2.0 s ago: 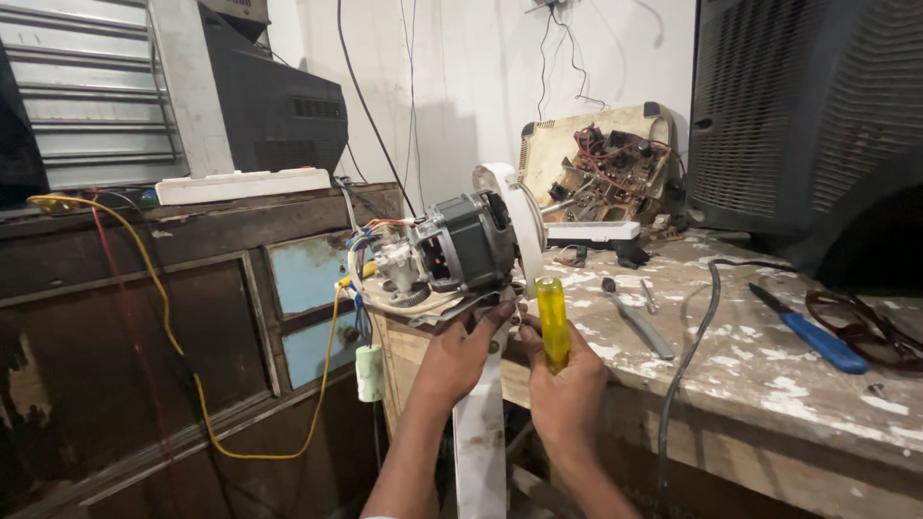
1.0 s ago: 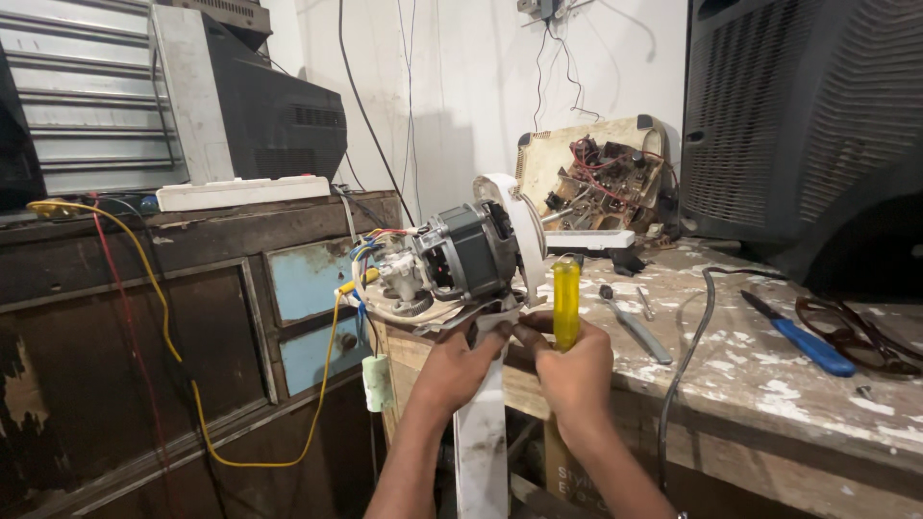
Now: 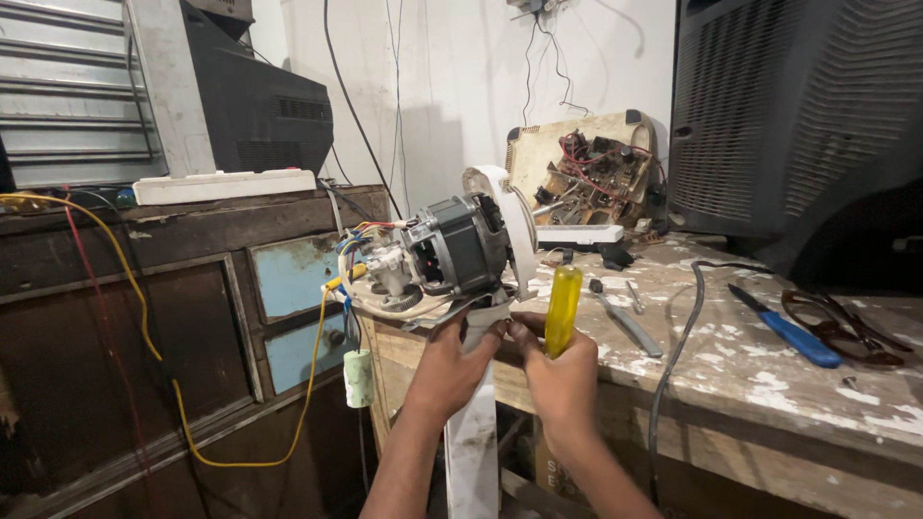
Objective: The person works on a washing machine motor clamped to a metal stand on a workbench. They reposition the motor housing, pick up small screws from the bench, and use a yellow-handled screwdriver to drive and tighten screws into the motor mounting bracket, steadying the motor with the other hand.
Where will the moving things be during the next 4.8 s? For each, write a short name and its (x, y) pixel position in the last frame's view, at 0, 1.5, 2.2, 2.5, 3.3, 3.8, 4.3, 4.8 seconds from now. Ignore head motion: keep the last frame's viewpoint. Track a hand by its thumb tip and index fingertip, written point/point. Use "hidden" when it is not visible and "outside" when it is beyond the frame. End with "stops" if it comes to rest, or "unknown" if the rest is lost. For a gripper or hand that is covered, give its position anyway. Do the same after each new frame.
yellow-handled screwdriver: (561, 317) (559, 352) (549, 350) (562, 342) (555, 354) (538, 349) (520, 372) (546, 339)
left hand: (501, 327)/(482, 296) (508, 332)/(482, 306) (510, 329)/(482, 305) (512, 331)/(484, 302) (509, 333)/(487, 308) (506, 332)/(491, 302) (511, 339)/(489, 309) (505, 338)/(495, 326)
right hand: (514, 327)/(516, 320) (524, 339)/(527, 321) (530, 348)/(532, 331) (532, 340)/(531, 319) (531, 349)/(530, 320) (529, 351)/(529, 336) (531, 374)/(519, 329) (526, 346)/(531, 335)

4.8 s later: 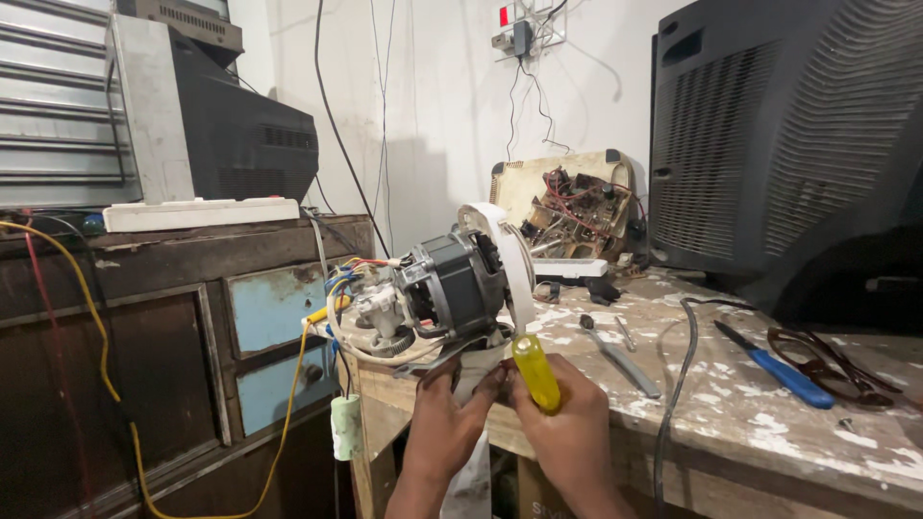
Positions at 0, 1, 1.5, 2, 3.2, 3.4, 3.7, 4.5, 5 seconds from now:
yellow-handled screwdriver: (538, 376) (537, 350) (550, 351) (557, 352) (548, 346) (552, 351) (557, 345) (530, 387) (541, 346)
left hand: (496, 376)/(485, 363) (499, 375)/(479, 350) (499, 375)/(478, 348) (501, 376)/(475, 354) (501, 374)/(485, 347) (505, 373)/(480, 355) (509, 373)/(476, 359) (503, 379)/(478, 355) (498, 372)/(471, 341)
right hand: (518, 384)/(523, 372) (518, 362)/(522, 356) (517, 362)/(522, 355) (517, 363)/(521, 356) (522, 361)/(521, 352) (522, 361)/(526, 351) (522, 360)/(524, 352) (535, 401)/(524, 371) (520, 360)/(530, 362)

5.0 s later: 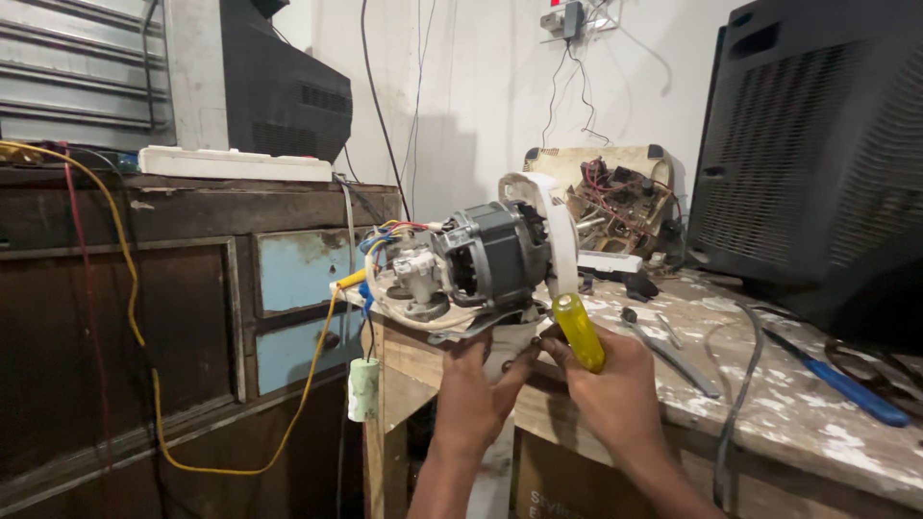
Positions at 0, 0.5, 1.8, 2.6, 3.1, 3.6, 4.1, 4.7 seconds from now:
yellow-handled screwdriver: (580, 334) (571, 351) (604, 343) (592, 363) (712, 490) (669, 460) (668, 461) (656, 469)
left hand: (532, 356)/(505, 322) (536, 353)/(519, 325) (535, 353)/(514, 345) (529, 353)/(517, 343) (531, 363)/(511, 334) (533, 367)/(510, 335) (534, 364)/(518, 338) (535, 359)/(518, 338)
right hand: (557, 346)/(566, 350) (574, 374)/(574, 357) (554, 351)/(554, 343) (549, 362)/(550, 353) (625, 449)/(624, 428) (615, 420)/(625, 408) (608, 415)/(615, 402) (604, 415)/(614, 406)

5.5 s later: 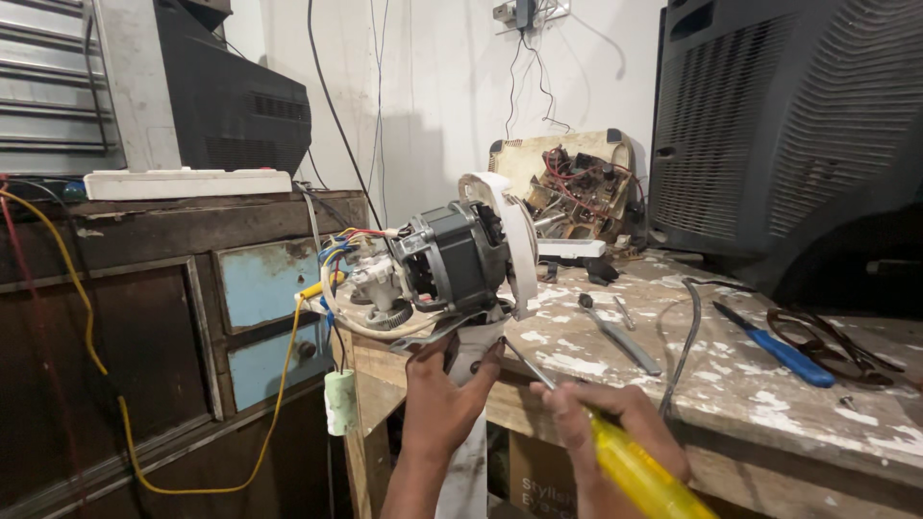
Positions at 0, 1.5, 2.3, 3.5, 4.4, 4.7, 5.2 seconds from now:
yellow-handled screwdriver: (614, 450) (556, 477) (584, 458) (610, 443) (602, 450) (603, 461) (605, 459)
right hand: (566, 395)/(571, 398) (514, 437)/(526, 421) (533, 405)/(544, 403) (553, 397)/(565, 387) (555, 405)/(561, 400) (557, 412)/(565, 410) (567, 421)/(571, 412)

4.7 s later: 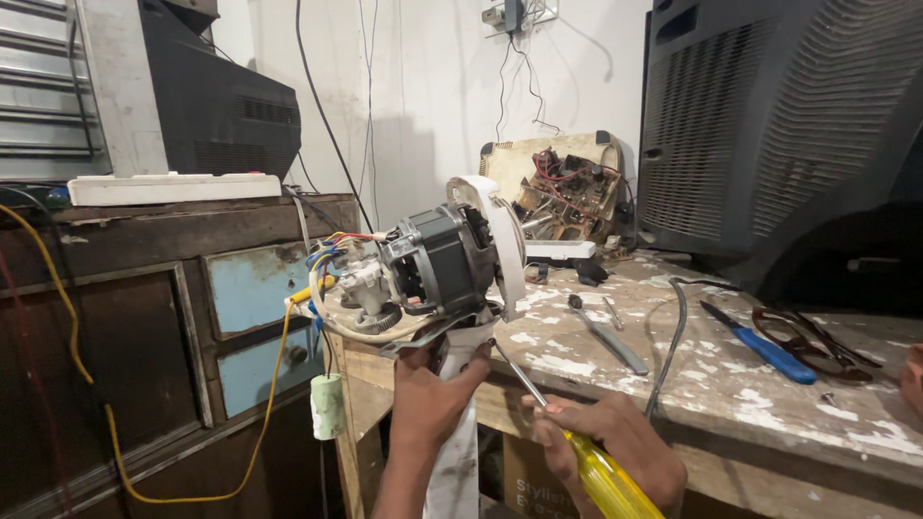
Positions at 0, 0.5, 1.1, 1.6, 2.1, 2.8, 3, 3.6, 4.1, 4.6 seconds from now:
yellow-handled screwdriver: (591, 461) (594, 459) (598, 447) (620, 450) (613, 458) (592, 476) (586, 476) (597, 472) (596, 458) (574, 475)
small metal screw: (492, 340) (492, 341) (490, 341) (487, 342) (486, 343) (481, 343) (477, 342) stops
left hand: (488, 355)/(463, 329) (485, 355)/(467, 332) (483, 354)/(469, 331) (481, 350)/(470, 331) (479, 349)/(462, 333) (474, 350)/(447, 339) (473, 349)/(454, 337) (471, 347)/(460, 334) (466, 346)/(452, 326) (469, 349)/(444, 340)
right hand: (545, 413)/(554, 411) (556, 422)/(560, 413) (552, 400)/(557, 401) (602, 400)/(587, 405) (597, 407)/(579, 412) (592, 419)/(562, 419) (588, 420)/(559, 417) (601, 418)/(564, 423) (594, 408)/(562, 411) (578, 420)/(528, 409)

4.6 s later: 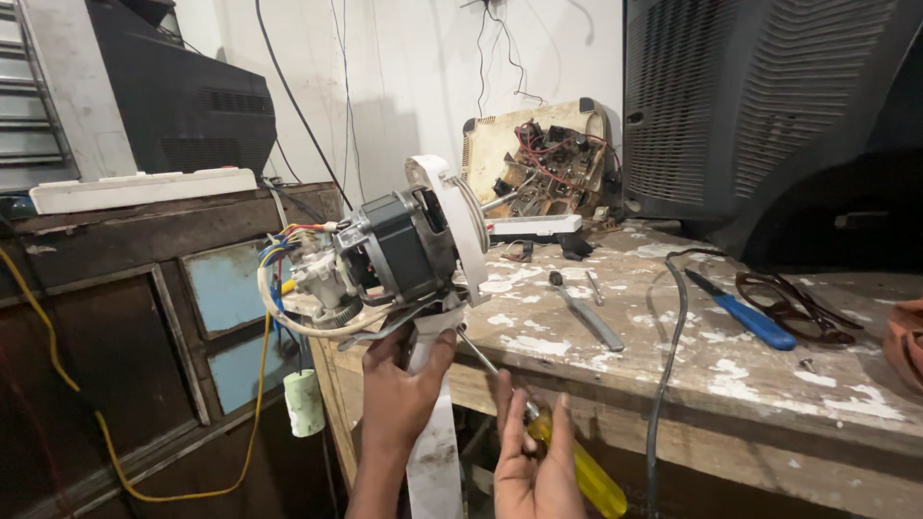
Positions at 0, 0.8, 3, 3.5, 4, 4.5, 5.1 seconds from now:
yellow-handled screwdriver: (565, 451) (560, 480) outside outside outside outside hidden
white pedestal fan with exposed motor: (401, 270) (402, 266) (454, 455) stops
right hand: (567, 396)/(518, 388) (535, 415)/(519, 413) outside/(496, 512) outside outside outside outside

